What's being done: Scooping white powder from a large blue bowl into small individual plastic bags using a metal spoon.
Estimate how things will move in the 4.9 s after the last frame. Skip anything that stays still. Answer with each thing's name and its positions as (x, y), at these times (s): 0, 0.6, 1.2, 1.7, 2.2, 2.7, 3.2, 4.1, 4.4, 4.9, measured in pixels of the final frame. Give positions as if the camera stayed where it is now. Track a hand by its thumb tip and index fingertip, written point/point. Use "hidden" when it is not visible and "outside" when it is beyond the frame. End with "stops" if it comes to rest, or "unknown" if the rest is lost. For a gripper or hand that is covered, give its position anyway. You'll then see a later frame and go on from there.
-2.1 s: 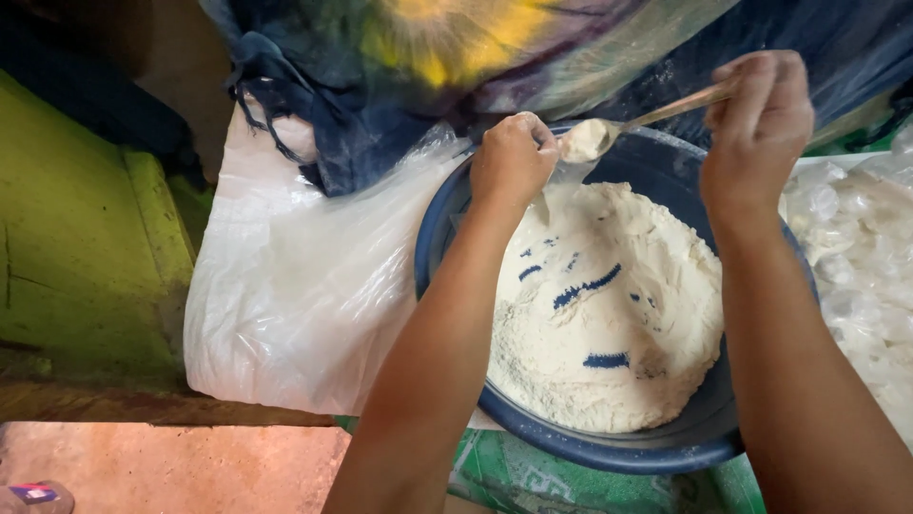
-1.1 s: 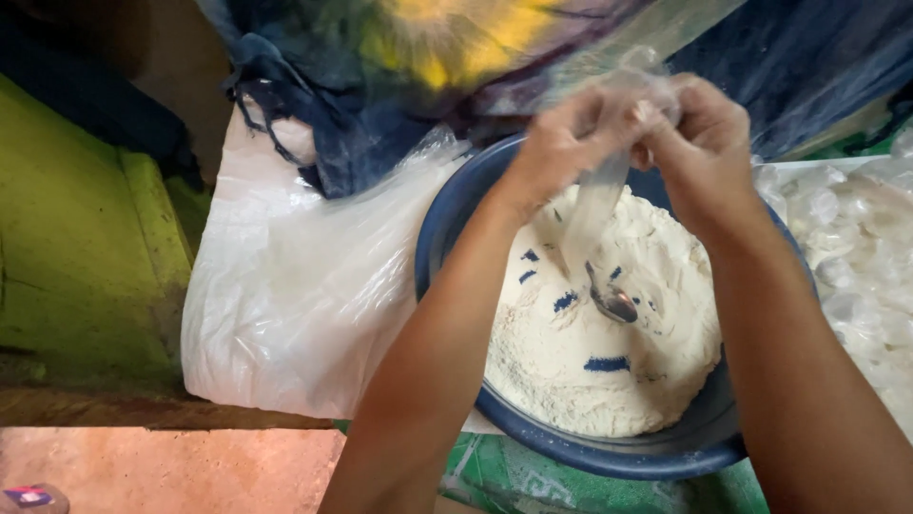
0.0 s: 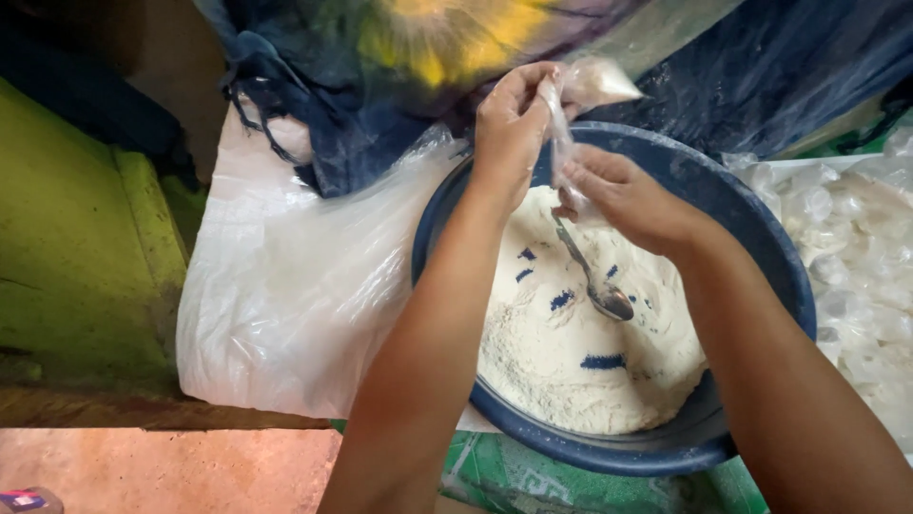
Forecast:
small clear plastic bag: (571, 107) (590, 158) (611, 143) (603, 145) (610, 134) hidden hidden hidden hidden hidden
small clear plastic bag: hidden hidden hidden hidden hidden hidden hidden (589, 143) (580, 158) (581, 170)
left hand: (554, 82)/(566, 74) (591, 126)/(588, 122) (624, 134)/(621, 142) (608, 120)/(610, 125) (619, 151)/(607, 143) (595, 132)/(588, 117) (407, 167)/(400, 145) (543, 139)/(547, 141) (561, 132)/(549, 126) (573, 166)/(572, 159)
right hand: (564, 165)/(558, 189) (604, 139)/(614, 122) (636, 115)/(637, 112) (616, 120)/(621, 118) (642, 102)/(644, 103) unknown

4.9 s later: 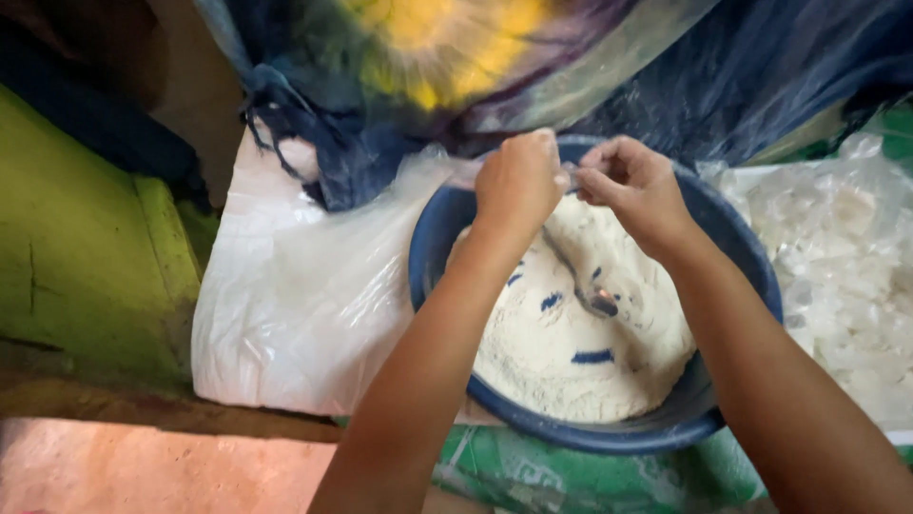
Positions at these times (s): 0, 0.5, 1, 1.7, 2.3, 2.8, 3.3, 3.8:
metal spoon: (572, 271) (567, 266) (622, 208) (654, 201) (597, 154) (586, 138) (595, 250) (621, 150)
small clear plastic bag: (562, 177) (464, 144) (461, 143) (472, 153) (481, 170) (477, 152) (468, 146) (474, 152)
left hand: (554, 174)/(554, 168) (504, 156)/(511, 157) (503, 166)/(506, 164) (527, 176)/(531, 179) (548, 186)/(546, 188) (528, 183)/(537, 168) (523, 173)/(523, 159) (530, 184)/(535, 161)
right hand: (577, 173)/(584, 163) (567, 256)/(553, 232) (622, 177)/(627, 187) (686, 166)/(665, 185) (620, 126)/(610, 141) (589, 101)/(606, 121) (602, 220)/(599, 247) (659, 117)/(639, 134)

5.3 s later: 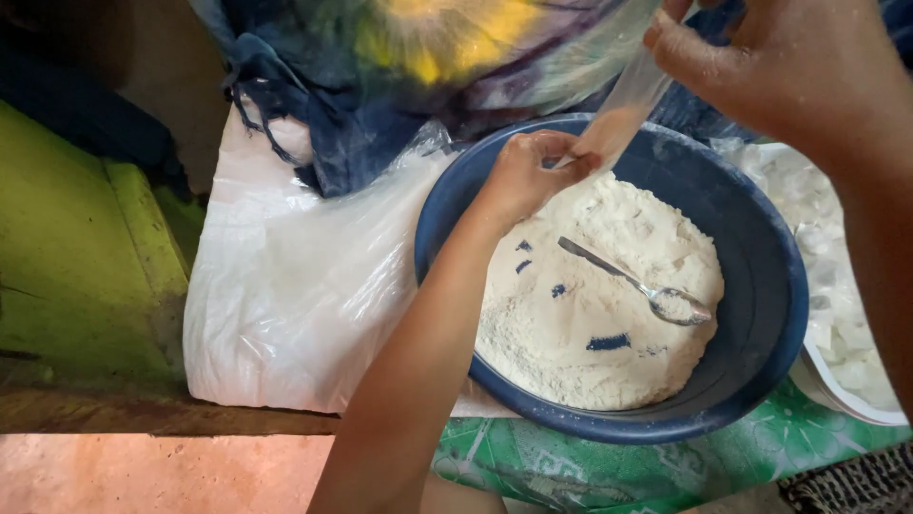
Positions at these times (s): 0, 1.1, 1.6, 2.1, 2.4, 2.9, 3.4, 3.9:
small clear plastic bag: (611, 128) (571, 191) (598, 139) (600, 173) (599, 163) (598, 167) (565, 158) (600, 143)
left hand: (601, 161)/(592, 158) (615, 165)/(616, 156) (603, 152)/(605, 170) (620, 205)/(604, 162) (592, 183)/(582, 182) (578, 132)/(591, 120) (566, 147)/(572, 129) (601, 150)/(597, 156)
right hand: (658, 37)/(668, 20) (607, 133)/(616, 129) (681, 34)/(671, 17) (631, 155)/(625, 150) (606, 175)/(620, 149) (597, 166)/(582, 171) (567, 172)/(590, 154) (610, 145)/(619, 144)

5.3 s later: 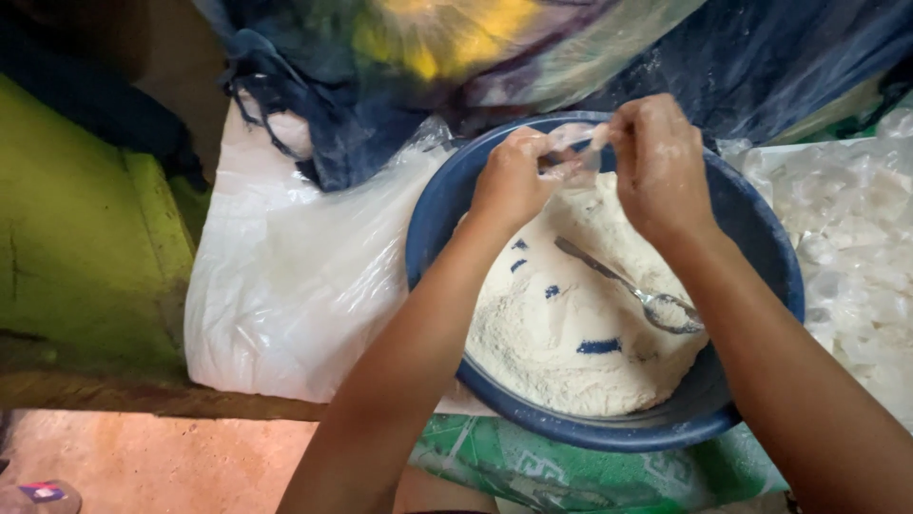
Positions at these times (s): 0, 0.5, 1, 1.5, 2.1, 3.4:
small clear plastic bag: hidden hidden hidden (407, 89) (599, 135) (506, 117)
left hand: (581, 167)/(571, 158) (473, 118)/(474, 115) (389, 215)/(374, 202) (415, 109)/(418, 104) (574, 162)/(579, 165) (577, 158)/(576, 151)

